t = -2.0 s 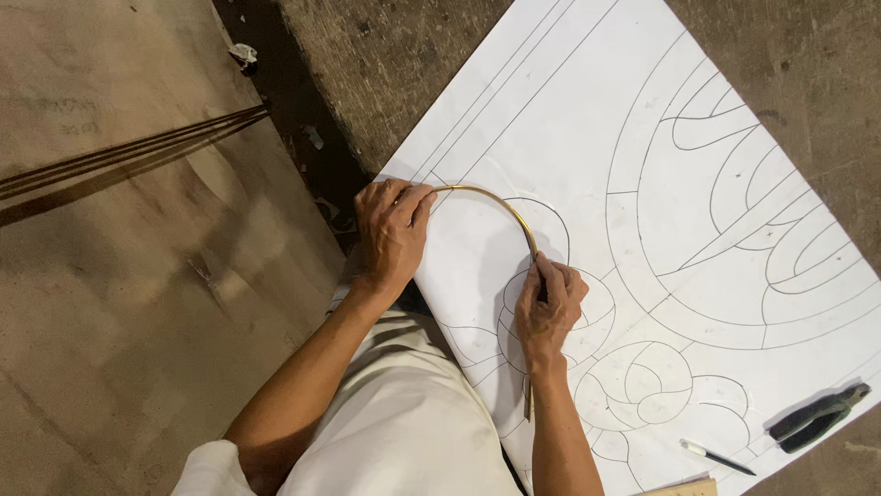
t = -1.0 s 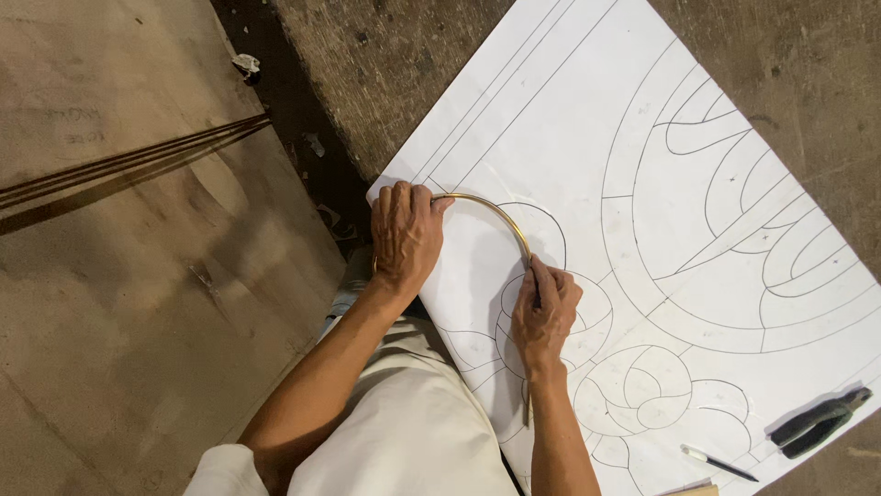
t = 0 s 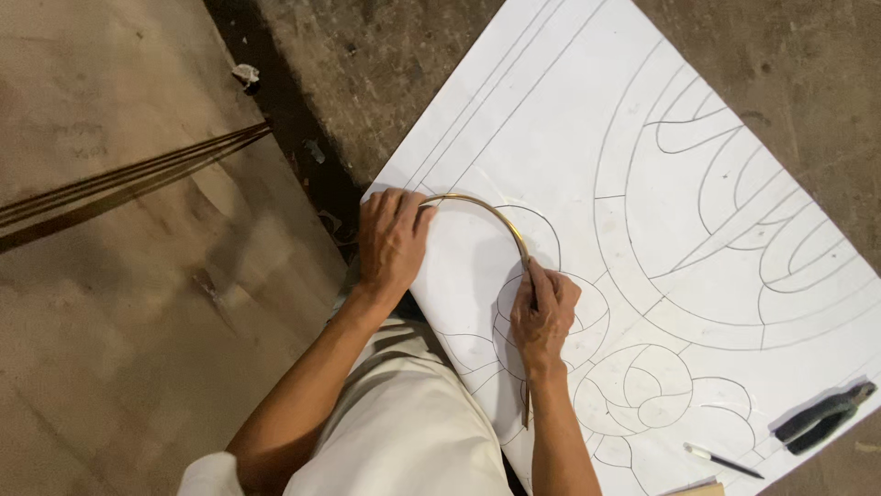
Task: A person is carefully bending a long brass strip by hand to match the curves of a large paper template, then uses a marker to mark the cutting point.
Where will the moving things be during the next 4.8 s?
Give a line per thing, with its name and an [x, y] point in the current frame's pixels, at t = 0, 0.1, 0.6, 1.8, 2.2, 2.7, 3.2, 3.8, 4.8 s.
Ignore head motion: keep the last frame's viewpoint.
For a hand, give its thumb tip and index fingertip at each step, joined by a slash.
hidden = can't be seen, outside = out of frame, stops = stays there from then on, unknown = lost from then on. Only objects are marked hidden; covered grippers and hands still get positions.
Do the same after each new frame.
curved brass strip: [476, 201] [475, 199] [475, 201] [496, 209] [498, 213] [499, 213] [494, 208] [501, 214] [506, 218]
left hand: [436, 212]/[422, 210] [426, 213]/[420, 208] [423, 212]/[422, 209] [489, 222]/[460, 201] [497, 221]/[456, 209] [499, 220]/[457, 213] [443, 219]/[435, 202] [448, 217]/[441, 202] [514, 225]/[479, 218]

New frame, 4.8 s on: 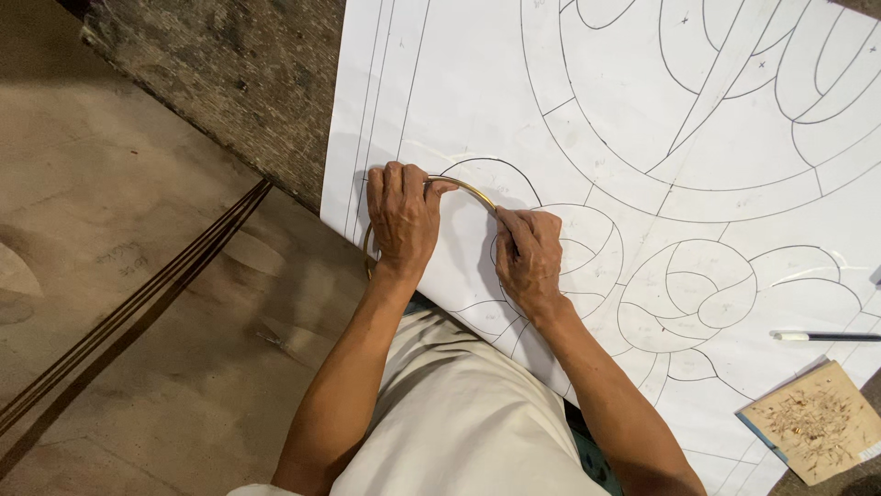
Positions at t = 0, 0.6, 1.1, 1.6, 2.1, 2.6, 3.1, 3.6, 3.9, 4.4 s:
curved brass strip: [452, 180] [441, 175] [433, 173] [432, 174] [438, 174] [460, 183] [468, 186] [480, 191] stops
left hand: [459, 184]/[424, 192] [463, 229]/[446, 223] [481, 233]/[457, 221] [481, 233]/[456, 222] [424, 226]/[412, 206] [380, 203]/[378, 202] [378, 203]/[378, 199] [410, 200]/[398, 179] [456, 200]/[442, 173] [470, 203]/[444, 183]
right hand: [507, 228]/[497, 217] [505, 226]/[496, 214] [503, 226]/[494, 216] [506, 226]/[497, 218] [508, 229]/[499, 218] [519, 253]/[524, 244] [523, 257]/[522, 256] stops

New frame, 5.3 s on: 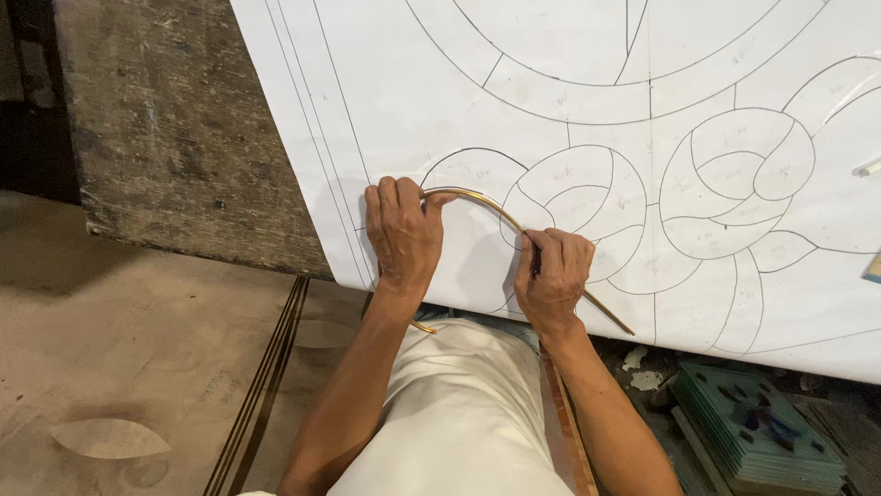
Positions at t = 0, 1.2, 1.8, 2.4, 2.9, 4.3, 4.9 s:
curved brass strip: [458, 190] [470, 187] [477, 191] [479, 190] [478, 193] [489, 201] [484, 191]
left hand: [455, 195]/[418, 209] [476, 208]/[462, 191] [475, 202]/[465, 194] [460, 199]/[462, 190] [478, 209]/[463, 188] [504, 213]/[468, 206] [419, 232]/[398, 217]

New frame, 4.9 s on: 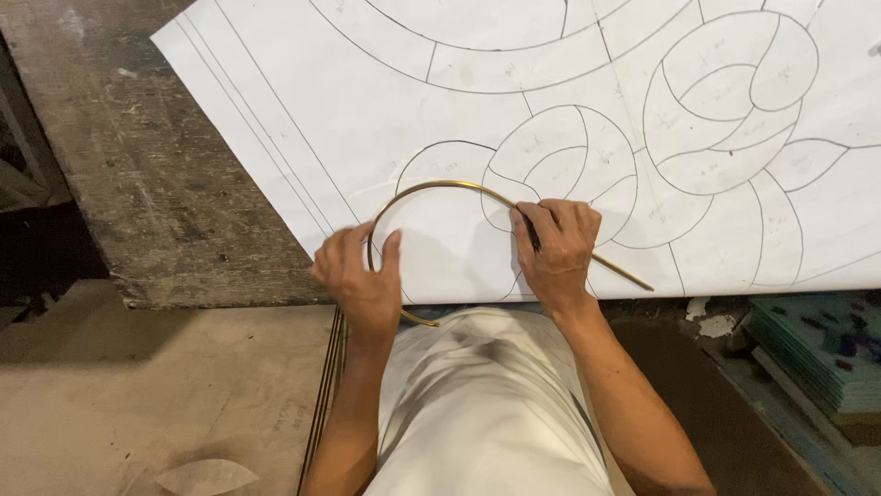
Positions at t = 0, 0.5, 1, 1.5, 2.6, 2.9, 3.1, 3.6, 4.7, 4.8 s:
curved brass strip: [450, 183] [429, 188] [418, 189] [421, 189] [436, 188] [440, 187] stops
left hand: [397, 240]/[373, 231] [368, 267]/[362, 266] [361, 267]/[356, 263] [366, 267]/[359, 264] [386, 249]/[362, 240] [464, 209]/[431, 185] [469, 202]/[436, 192] [464, 198]/[434, 202] [402, 207]/[401, 203] [404, 209]/[401, 205]

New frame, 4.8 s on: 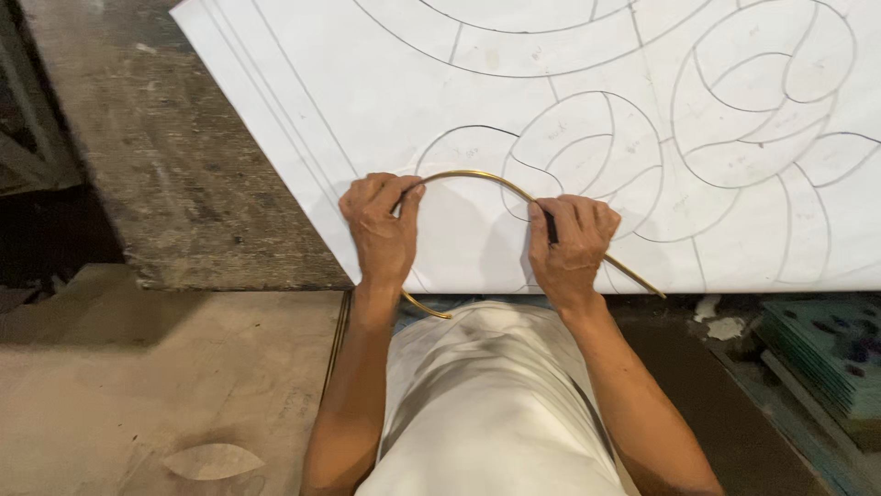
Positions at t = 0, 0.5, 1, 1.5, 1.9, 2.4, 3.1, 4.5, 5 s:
curved brass strip: [468, 172] [468, 175] [427, 180] [424, 180] [424, 181] [426, 180] [463, 174] [401, 208] [397, 198]
black marker with white cap: hidden hidden hidden hidden hidden hidden outside [377, 243] [379, 257]
left hand: [426, 194]/[423, 190] [423, 194]/[423, 192] [484, 234]/[453, 203] [483, 229]/[444, 194] [482, 231]/[445, 197] [481, 230]/[452, 191] [504, 233]/[490, 183] [425, 229]/[433, 213] [411, 239]/[433, 215]
right hand: [535, 209]/[539, 211] [535, 211]/[539, 214] [524, 213]/[531, 214] [527, 213]/[532, 213] [527, 213]/[533, 213] [528, 213]/[532, 213] [581, 202]/[605, 190] [374, 241]/[367, 232] [366, 250]/[369, 247]

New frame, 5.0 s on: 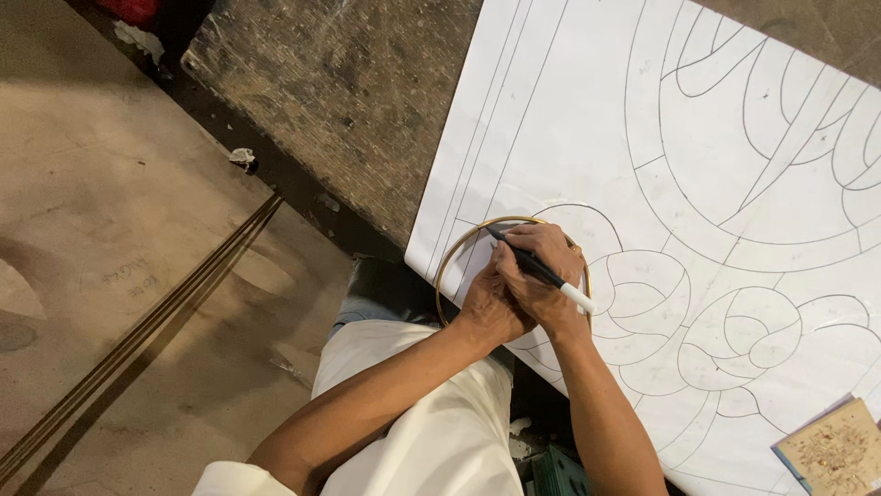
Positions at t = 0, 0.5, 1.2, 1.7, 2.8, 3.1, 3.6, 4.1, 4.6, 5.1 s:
curved brass strip: [526, 219] [529, 218] [529, 221] [528, 221] [528, 220] [529, 221] [529, 221] [528, 221] [549, 227] [577, 241]
black marker with white cap: [541, 270] [542, 270] [542, 271] [543, 271] [543, 270] [544, 270] [543, 269] [541, 270] [655, 315] [650, 341]
left hand: [504, 256]/[545, 256] [500, 257]/[540, 255] [508, 253]/[540, 251] [509, 252]/[540, 251] [505, 253]/[541, 245] [505, 256]/[544, 245] [527, 271]/[548, 248] [552, 287]/[560, 254] [555, 299]/[585, 259] [564, 301]/[592, 262]
right hand: [498, 245]/[505, 245] [500, 242]/[503, 246] [498, 245]/[502, 247] [500, 245]/[503, 247] [499, 246]/[503, 249] [500, 244]/[503, 247] [499, 244]/[503, 246] [498, 245]/[502, 246] [629, 276]/[640, 275] [606, 299]/[615, 302]

